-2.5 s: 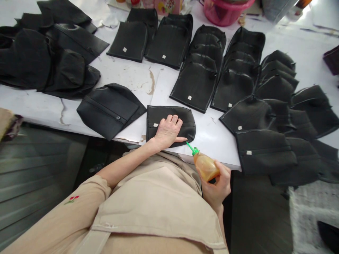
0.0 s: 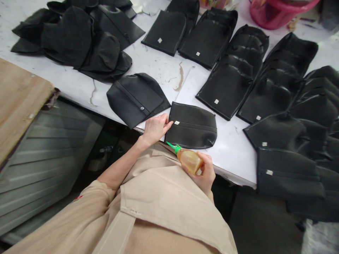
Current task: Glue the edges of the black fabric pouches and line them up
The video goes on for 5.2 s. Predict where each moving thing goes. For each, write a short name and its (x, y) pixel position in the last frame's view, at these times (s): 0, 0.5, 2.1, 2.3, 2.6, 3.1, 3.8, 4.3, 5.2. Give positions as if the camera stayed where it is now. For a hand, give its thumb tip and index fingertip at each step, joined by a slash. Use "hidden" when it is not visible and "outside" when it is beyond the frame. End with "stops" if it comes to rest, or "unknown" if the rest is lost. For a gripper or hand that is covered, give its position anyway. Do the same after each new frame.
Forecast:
amber glue bottle with green nozzle: (189, 161) (203, 156) hidden hidden hidden (253, 157) (255, 156) (262, 153) (262, 150)
black fabric pouch with white sticker: (192, 126) (191, 126) (204, 14) (202, 34) (200, 47) stops
left hand: (171, 123)/(167, 125) (169, 121)/(166, 125) (199, 20)/outside (197, 42)/(198, 27) (193, 61)/(193, 49) (191, 61)/(190, 54) (191, 65)/(189, 57) (189, 81)/(187, 73) (145, 113)/(137, 100)
right hand: (184, 164)/(196, 153) (206, 158)/(206, 148) unknown

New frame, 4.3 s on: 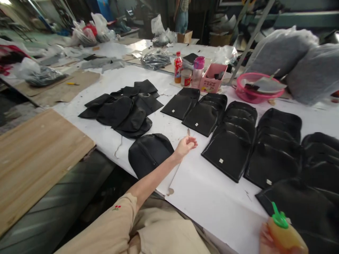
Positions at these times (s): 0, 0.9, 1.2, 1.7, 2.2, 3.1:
amber glue bottle with green nozzle: (286, 236) (283, 234) (284, 233) (283, 233) (282, 232) (280, 232)
black fabric pouch with white sticker: (149, 153) (146, 150) (147, 150) (142, 139) (189, 183) (191, 181)
left hand: (195, 144)/(193, 139) (156, 169)/(151, 158) (153, 171)/(151, 157) (131, 151)/(137, 145) (183, 162)/(189, 160) (187, 188)/(189, 192)
right hand: (294, 244)/(291, 230) (294, 246)/(289, 227) (294, 246)/(288, 226) (297, 248)/(288, 229) (296, 240)/(285, 229) (293, 243)/(283, 230)

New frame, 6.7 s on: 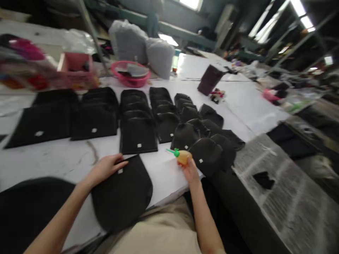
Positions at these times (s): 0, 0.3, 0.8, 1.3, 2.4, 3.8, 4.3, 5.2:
amber glue bottle with green nozzle: (183, 157) (182, 156) (177, 158) (162, 159) (152, 157) (152, 158) (155, 164) (153, 160)
left hand: (130, 162)/(123, 166) (124, 159)/(121, 160) (146, 190)/(137, 173) (153, 200)/(144, 174) stops
right hand: (187, 156)/(184, 155) (186, 155)/(183, 154) (179, 157)/(178, 155) (160, 162)/(167, 151) (149, 161)/(154, 148) (148, 162)/(151, 150) (151, 168)/(154, 154) (150, 164)/(154, 152)

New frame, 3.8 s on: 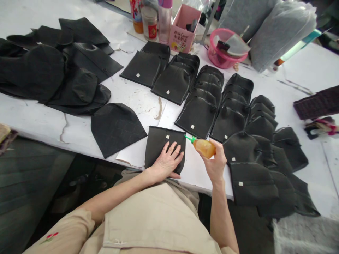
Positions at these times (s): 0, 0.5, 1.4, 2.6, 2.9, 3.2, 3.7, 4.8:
amber glue bottle with green nozzle: (204, 148) (204, 155) (204, 150) (205, 168) (206, 172) (206, 177) (206, 183) (204, 196)
right hand: (199, 149)/(209, 141) (199, 155)/(209, 147) (199, 151)/(209, 144) (200, 169)/(211, 160) (200, 173)/(211, 164) (200, 178)/(212, 169) (199, 186)/(212, 176) (198, 198)/(212, 189)

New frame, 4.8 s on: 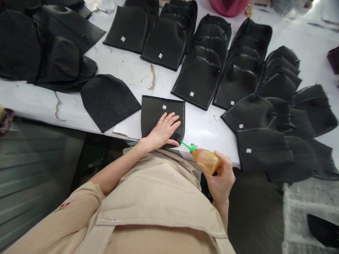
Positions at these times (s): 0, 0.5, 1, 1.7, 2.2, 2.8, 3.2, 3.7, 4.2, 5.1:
amber glue bottle with green nozzle: (206, 160) (205, 161) (207, 157) (207, 156) (207, 155) (222, 158) (223, 155) (218, 153) stops
right hand: (199, 163)/(214, 153) (199, 164)/(214, 154) (202, 161)/(216, 151) (203, 160)/(215, 149) (202, 158)/(214, 148) (230, 162)/(222, 148) (232, 158)/(224, 147) (225, 156)/(219, 146) (220, 153)/(213, 146) (222, 154)/(215, 147)

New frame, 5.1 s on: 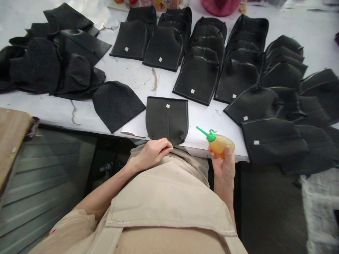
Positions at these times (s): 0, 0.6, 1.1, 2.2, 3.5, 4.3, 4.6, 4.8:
amber glue bottle with green nozzle: (221, 145) (217, 144) (236, 151) (224, 156) stops
black fabric pouch with white sticker: (167, 121) (167, 121) (172, 121) stops
left hand: (171, 149)/(170, 152) (123, 145)/(124, 148) (164, 139)/(165, 137) (175, 146)/(171, 142) (189, 143)/(192, 131) stops
right hand: (227, 145)/(220, 140) (223, 144)/(216, 138) (248, 152)/(236, 143) (218, 157)/(235, 152) (214, 157)/(233, 153) stops

